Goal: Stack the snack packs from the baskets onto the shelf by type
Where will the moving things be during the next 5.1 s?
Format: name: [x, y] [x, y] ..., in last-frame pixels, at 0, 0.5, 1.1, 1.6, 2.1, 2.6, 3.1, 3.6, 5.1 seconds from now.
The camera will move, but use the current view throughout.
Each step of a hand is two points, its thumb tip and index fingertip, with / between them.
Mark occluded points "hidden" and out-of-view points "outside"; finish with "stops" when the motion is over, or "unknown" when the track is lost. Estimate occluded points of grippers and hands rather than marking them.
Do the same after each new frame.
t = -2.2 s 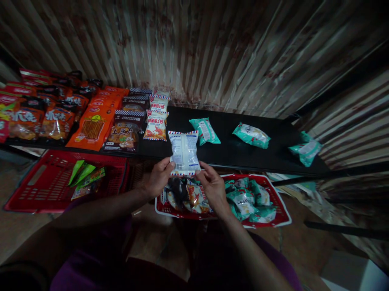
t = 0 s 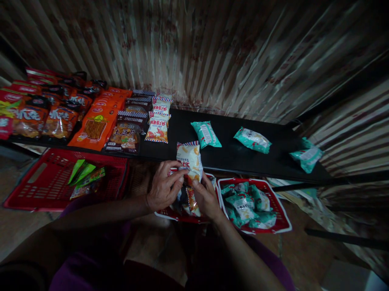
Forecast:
white and orange snack pack with striped edges: [190, 162] [189, 164] [182, 159] [172, 150] [160, 137] [157, 133] stops
left hand: [181, 179]/[190, 172] [179, 179]/[190, 168] [171, 170]/[173, 155] [160, 161]/[162, 149] [148, 147]/[150, 137] [148, 146]/[149, 134] [148, 147]/[149, 135] [148, 148]/[148, 132] [152, 145]/[152, 130]
right hand: [194, 179]/[190, 164] [193, 177]/[190, 173] [185, 165]/[184, 163] [177, 154]/[177, 149] [165, 142]/[168, 138] [162, 139]/[168, 134] stops

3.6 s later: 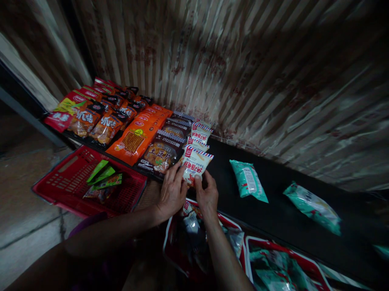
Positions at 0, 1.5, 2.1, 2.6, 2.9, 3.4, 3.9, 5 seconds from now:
left hand: [184, 182]/[187, 164] [187, 178]/[191, 162] [188, 176]/[192, 160] [187, 175]/[192, 158] [188, 175]/[193, 158] [187, 175]/[193, 159] [195, 192]/[202, 174] [197, 196]/[207, 179]

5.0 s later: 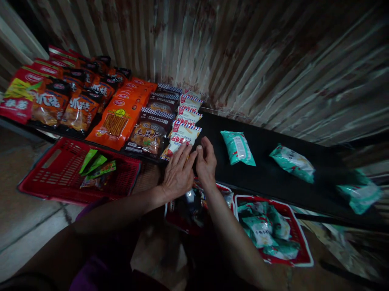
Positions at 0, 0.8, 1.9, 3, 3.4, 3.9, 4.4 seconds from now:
white and orange snack pack with striped edges: hidden [214, 216] [220, 220] [229, 210] [220, 203] [218, 189] [219, 188]
left hand: [190, 170]/[198, 152] [200, 206]/[207, 203] [209, 208]/[212, 208] [241, 193]/[231, 188] [225, 180]/[220, 180] [221, 166]/[214, 170] [219, 164]/[213, 169]
right hand: [199, 147]/[203, 137] [222, 208]/[218, 200] [237, 213]/[235, 206] [246, 194]/[240, 188] [234, 180]/[232, 181] [240, 177]/[227, 166] [231, 183]/[223, 168]

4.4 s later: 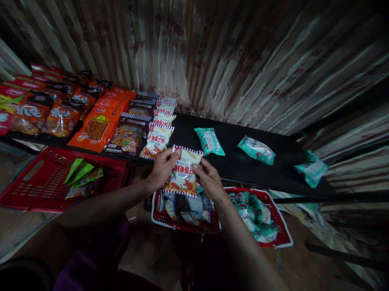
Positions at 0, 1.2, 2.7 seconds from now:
white and orange snack pack with striped edges: [184, 171] [194, 167] [193, 154]
left hand: [182, 151]/[181, 157] [189, 167]/[189, 164] [187, 169]/[188, 157]
right hand: [194, 166]/[191, 157] [202, 157]/[201, 156] [200, 159]/[206, 149]

